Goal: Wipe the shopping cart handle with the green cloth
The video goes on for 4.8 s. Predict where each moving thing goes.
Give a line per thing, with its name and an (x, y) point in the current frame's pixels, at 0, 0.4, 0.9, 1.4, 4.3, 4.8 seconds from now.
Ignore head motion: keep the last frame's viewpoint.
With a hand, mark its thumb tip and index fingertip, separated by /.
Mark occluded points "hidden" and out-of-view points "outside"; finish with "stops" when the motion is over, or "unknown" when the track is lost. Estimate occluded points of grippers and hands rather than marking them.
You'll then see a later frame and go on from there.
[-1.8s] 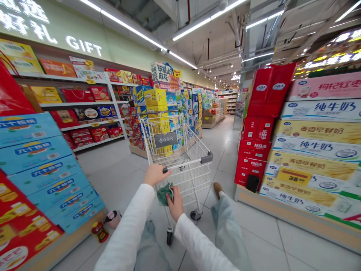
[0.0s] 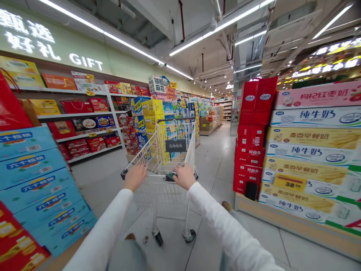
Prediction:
white wire shopping cart: (168, 172) (171, 168) (175, 167) (177, 168) hidden (173, 173)
green cloth: (170, 177) (204, 161) (179, 161) (171, 165) (192, 150) (202, 146)
left hand: (146, 168)/(146, 169) (177, 172)/(171, 178) (169, 180)/(162, 178) (160, 177)/(149, 179) unknown
right hand: (173, 176)/(173, 175) (206, 162)/(205, 156) (180, 165)/(174, 161) (172, 167)/(166, 163) (189, 150)/(193, 152) (198, 146)/(202, 148)

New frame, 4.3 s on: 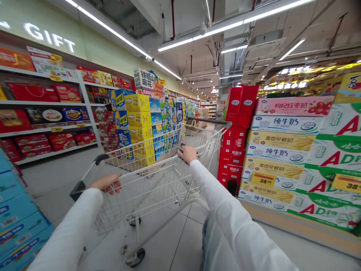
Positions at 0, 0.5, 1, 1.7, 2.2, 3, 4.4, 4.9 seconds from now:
green cloth: (180, 150) (191, 146) (198, 142) (178, 153) (176, 154) (175, 155) (156, 160) (155, 165)
right hand: (178, 150)/(182, 151) (187, 146)/(190, 148) (195, 141)/(199, 142) (177, 152)/(181, 152) (173, 152)/(177, 153) (171, 154)/(177, 152) (154, 161)/(159, 161) (151, 163)/(156, 163)

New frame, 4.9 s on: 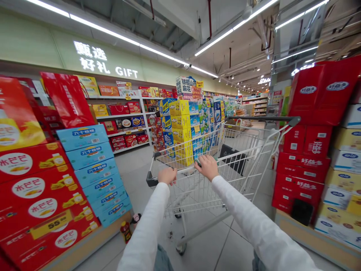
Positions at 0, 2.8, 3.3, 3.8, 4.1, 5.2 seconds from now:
green cloth: (199, 163) (188, 170) (182, 181) (203, 174) (195, 173) (241, 160)
right hand: (196, 161)/(199, 161) (188, 170)/(188, 168) (185, 188)/(178, 185) (209, 182)/(200, 174) (206, 180)/(194, 174) (245, 159)/(246, 153)

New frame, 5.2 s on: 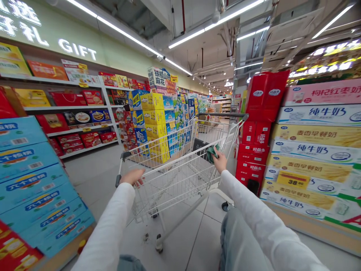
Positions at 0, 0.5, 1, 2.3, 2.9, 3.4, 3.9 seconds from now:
green cloth: (212, 154) (189, 169) (168, 177) (215, 154) (216, 156) (177, 178) (166, 185)
right hand: (215, 152)/(216, 147) (193, 167)/(193, 159) (174, 187)/(163, 178) (217, 155)/(215, 149) (219, 161)/(216, 152) (181, 184)/(172, 179) (167, 192)/(160, 191)

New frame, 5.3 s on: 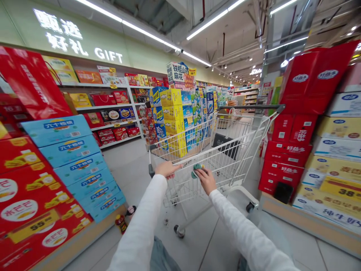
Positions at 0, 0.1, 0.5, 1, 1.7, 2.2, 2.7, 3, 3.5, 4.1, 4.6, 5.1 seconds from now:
white wire shopping cart: (200, 157) (201, 157) (201, 160) (201, 157) (199, 160) (196, 160) (194, 159) (194, 159) (192, 160) (193, 159) (195, 156) (197, 157)
green cloth: (196, 170) (197, 176) (203, 170) (203, 171) (213, 166) (220, 164) (225, 157) (219, 164) (213, 169) (171, 183) (213, 165) (220, 160)
left hand: (183, 166)/(173, 178) (183, 166)/(174, 178) (183, 167)/(174, 178) (183, 166)/(174, 177) (174, 168)/(165, 176) unknown
right hand: (202, 176)/(195, 171) (201, 179)/(194, 176) (206, 177)/(200, 173) (206, 178)/(200, 175) (216, 170)/(213, 170) (223, 167)/(219, 168) (227, 165)/(221, 164) (223, 170)/(216, 169) (218, 176)/(211, 176) (173, 189)/(170, 188) (212, 167)/(212, 165) (224, 163)/(223, 161)

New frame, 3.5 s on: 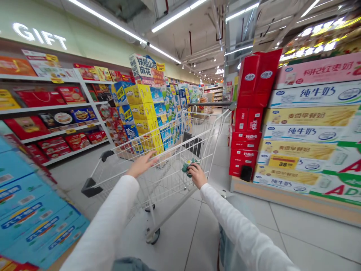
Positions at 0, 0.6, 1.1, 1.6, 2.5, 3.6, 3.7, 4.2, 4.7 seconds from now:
white wire shopping cart: (165, 163) (166, 162) (167, 158) (170, 159) (170, 161) (171, 158) (172, 158) (173, 157) (171, 159)
green cloth: (188, 168) (144, 192) (187, 163) (194, 158) (200, 152) (188, 176) (180, 184) (188, 177) (191, 157)
left hand: (157, 158)/(157, 154) (136, 166)/(133, 180) (144, 169)/(138, 184) (147, 168)/(139, 182) (148, 169)/(140, 182) (150, 168)/(144, 179) (150, 168)/(144, 179) (151, 169)/(144, 178) (144, 169)/(136, 181)
right hand: (193, 174)/(187, 175) (146, 199)/(143, 199) (186, 166)/(187, 164) (197, 160)/(196, 158) (201, 155)/(202, 152) (188, 180)/(189, 175) (181, 184)/(182, 179) (189, 180)/(190, 176) (195, 162)/(191, 156)

